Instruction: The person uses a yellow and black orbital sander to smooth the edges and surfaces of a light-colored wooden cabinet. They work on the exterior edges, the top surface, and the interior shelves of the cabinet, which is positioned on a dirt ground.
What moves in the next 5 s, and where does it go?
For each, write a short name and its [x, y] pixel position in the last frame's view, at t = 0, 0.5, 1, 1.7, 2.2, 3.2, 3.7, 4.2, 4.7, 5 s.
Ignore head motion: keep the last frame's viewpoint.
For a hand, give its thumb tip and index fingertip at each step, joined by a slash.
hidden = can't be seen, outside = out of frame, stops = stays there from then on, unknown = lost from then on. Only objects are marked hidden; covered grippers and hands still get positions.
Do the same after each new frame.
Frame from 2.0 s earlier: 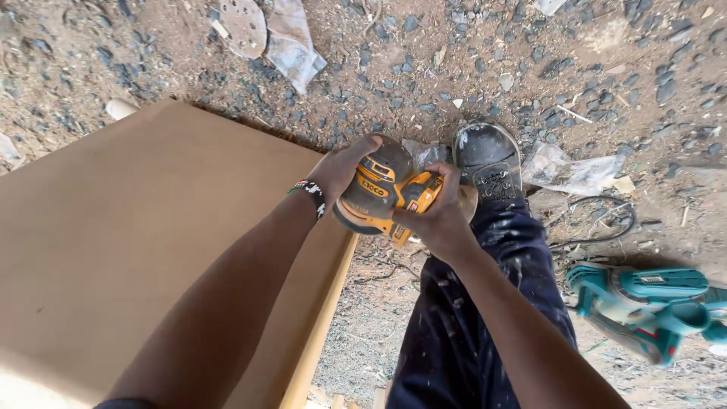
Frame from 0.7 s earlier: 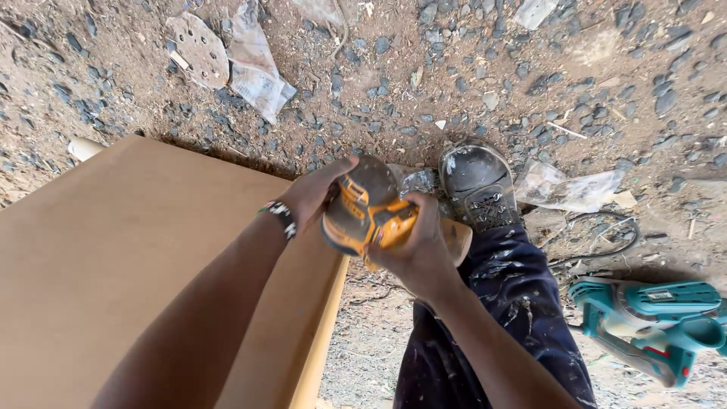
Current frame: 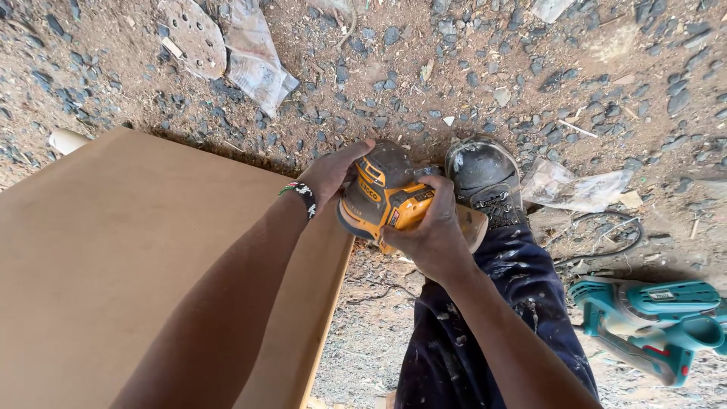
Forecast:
yellow and black orbital sander: [389, 199] [382, 205] [361, 208] [359, 207] [338, 292] [354, 202] [372, 204] [337, 344] outside outside
left hand: [380, 139]/[376, 157] [374, 147]/[365, 166] [344, 156]/[341, 173] [349, 153]/[341, 160] [301, 242]/[292, 266] [357, 142]/[345, 165] [375, 143]/[364, 166] [311, 270]/[303, 297] outside outside
right hand: [381, 234]/[421, 182] [383, 248]/[414, 192] [370, 249]/[401, 190] [358, 251]/[391, 189] [355, 360]/[381, 272] [366, 235]/[398, 183] [383, 235]/[416, 182] [364, 404]/[406, 309] outside outside

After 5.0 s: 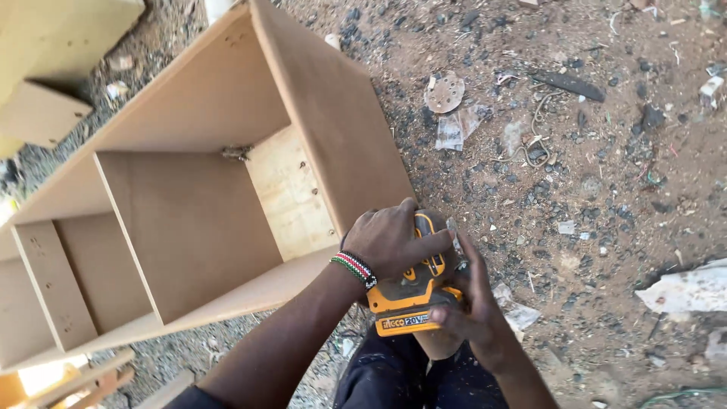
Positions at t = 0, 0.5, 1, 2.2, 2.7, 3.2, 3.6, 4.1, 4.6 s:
yellow and black orbital sander: [413, 278] [421, 274] [354, 134] [396, 238] [358, 151] [346, 142] [328, 59] [302, 38] [307, 53]
left hand: [451, 235]/[409, 229] [308, 207]/[338, 201] [348, 207]/[371, 223] [361, 217]/[382, 213] [362, 214]/[381, 206] [340, 174]/[368, 167] [311, 132]/[363, 155] [304, 140]/[336, 143] [336, 187]/[342, 183]
right hand: [433, 312]/[460, 236] [428, 280]/[448, 219] [356, 132]/[371, 72] [388, 242]/[438, 175] [347, 159]/[386, 79] [346, 153]/[376, 65] [335, 65]/outside [322, 51]/outside [324, 75]/outside

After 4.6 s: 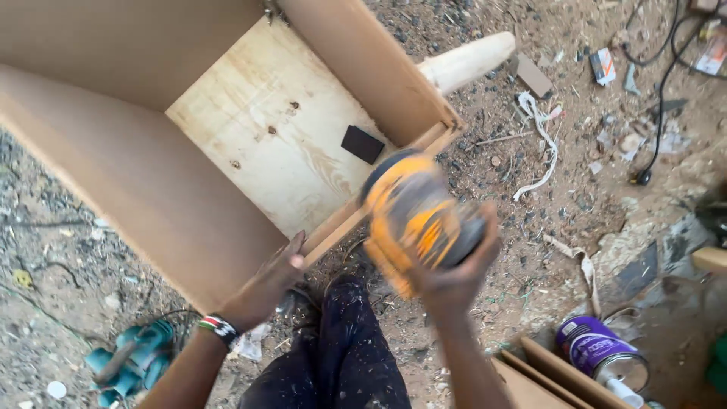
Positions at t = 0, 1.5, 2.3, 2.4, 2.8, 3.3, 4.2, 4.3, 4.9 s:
yellow and black orbital sander: [418, 222] [482, 161] [249, 340] [258, 326] [310, 194] [283, 227] [383, 116] [378, 123] [356, 130]
left hand: [304, 261]/[307, 234] [296, 297]/[287, 278] [174, 360]/[223, 322] [179, 345]/[215, 318] [140, 302]/[160, 277] [184, 222]/[184, 215] [319, 242]/[323, 248] [321, 243]/[324, 246] [307, 233]/[318, 240]
right hand: [403, 240]/[489, 209] [484, 179]/[549, 97] [256, 371]/[254, 309] [268, 359]/[263, 291] [295, 214]/[280, 157] [247, 230]/[245, 215] [347, 131]/[360, 99] [340, 130]/[360, 119] [313, 146]/[337, 119]

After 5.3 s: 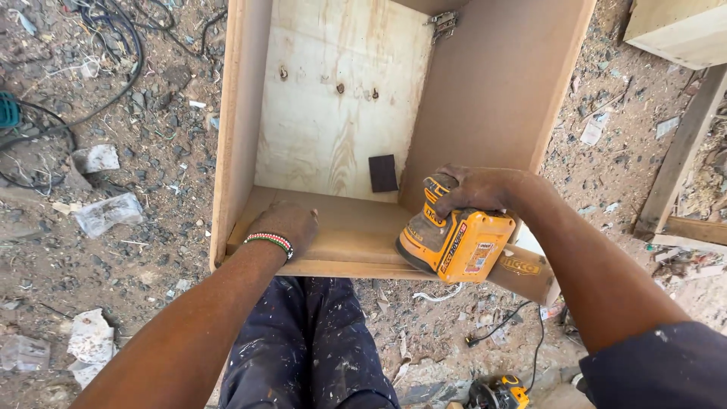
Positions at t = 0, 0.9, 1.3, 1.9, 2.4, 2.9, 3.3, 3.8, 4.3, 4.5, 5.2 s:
yellow and black orbital sander: [457, 233] [344, 211] [420, 235] [295, 285] [311, 301] [468, 293] [365, 300] [282, 316] [501, 315] [485, 294] [467, 297]
left hand: [302, 219]/[295, 228] [287, 263]/[280, 240] [241, 234]/[227, 210] [236, 222]/[245, 205] [269, 289]/[252, 249] [501, 305]/[480, 258] [376, 296]/[362, 247] [284, 316]/[276, 273] [521, 316]/[504, 280] [499, 282]/[476, 271] [487, 247]/[481, 246]
right hand: [427, 233]/[432, 187] [327, 194]/[321, 177] [404, 220]/[391, 184] [289, 302]/[313, 207] [297, 314]/[344, 244] [478, 310]/[511, 257] [362, 304]/[381, 232] [282, 323]/[304, 251] [510, 328]/[528, 270] [462, 296]/[481, 229] [440, 268]/[470, 197]

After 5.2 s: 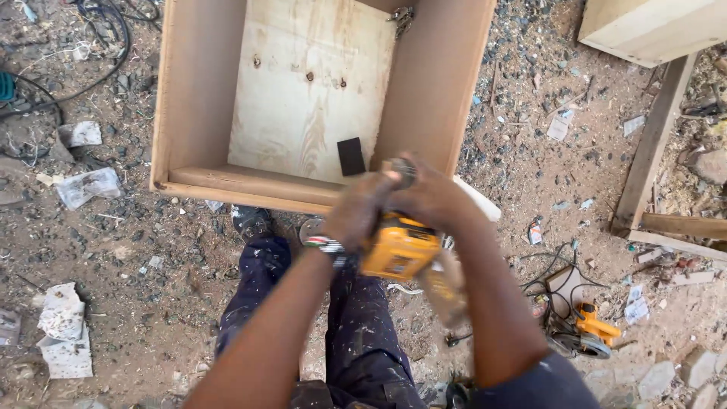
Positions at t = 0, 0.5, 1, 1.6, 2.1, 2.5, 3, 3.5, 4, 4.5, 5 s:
yellow and black orbital sander: [400, 229] [364, 214] [318, 246] [462, 191] [469, 189] [448, 258] [430, 280] [441, 277] [458, 268] [450, 273] [428, 264]
left hand: [409, 175]/[414, 186] [356, 158]/[357, 175] [320, 255]/[334, 228] [383, 174]/[377, 184] [385, 176]/[370, 190] [386, 176]/[373, 193] [396, 192]/[380, 209] [400, 228]/[389, 212] [403, 226]/[389, 211] [393, 218]/[387, 213] [397, 192]/[383, 208]
right hand: [371, 198]/[404, 142] [319, 191]/[343, 125] [297, 270]/[346, 213] [448, 202]/[485, 148] [470, 214]/[480, 152] [447, 289]/[472, 235] [422, 301]/[466, 262] [458, 289]/[462, 257] [474, 280]/[475, 229] [463, 284]/[480, 244] [422, 291]/[457, 242]

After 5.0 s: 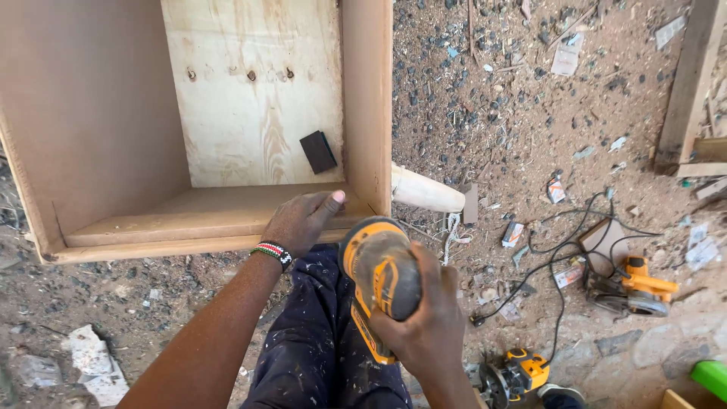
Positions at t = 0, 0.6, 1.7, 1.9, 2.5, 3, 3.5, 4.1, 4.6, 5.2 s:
yellow and black orbital sander: [381, 278] [377, 43] [382, 184] [381, 175] [373, 115] [366, 148] [352, 54] [434, 16] [427, 50] [413, 163]
left hand: [340, 196]/[339, 212] [336, 179]/[333, 171] [341, 172]/[331, 158] [330, 174]/[330, 164] [342, 115]/[347, 121] [316, 131]/[329, 137] [315, 26]/[288, 68] outside/[367, 31] [489, 24]/[413, 55] [439, 146]/[377, 189]
right hand: [377, 312]/[414, 246] [372, 88]/outside [391, 214]/[323, 167] [403, 215]/[340, 153] [356, 157]/[326, 119] [357, 181]/[327, 146] [380, 74]/[321, 22] [486, 38]/outside [481, 54]/outside [481, 151]/[439, 116]

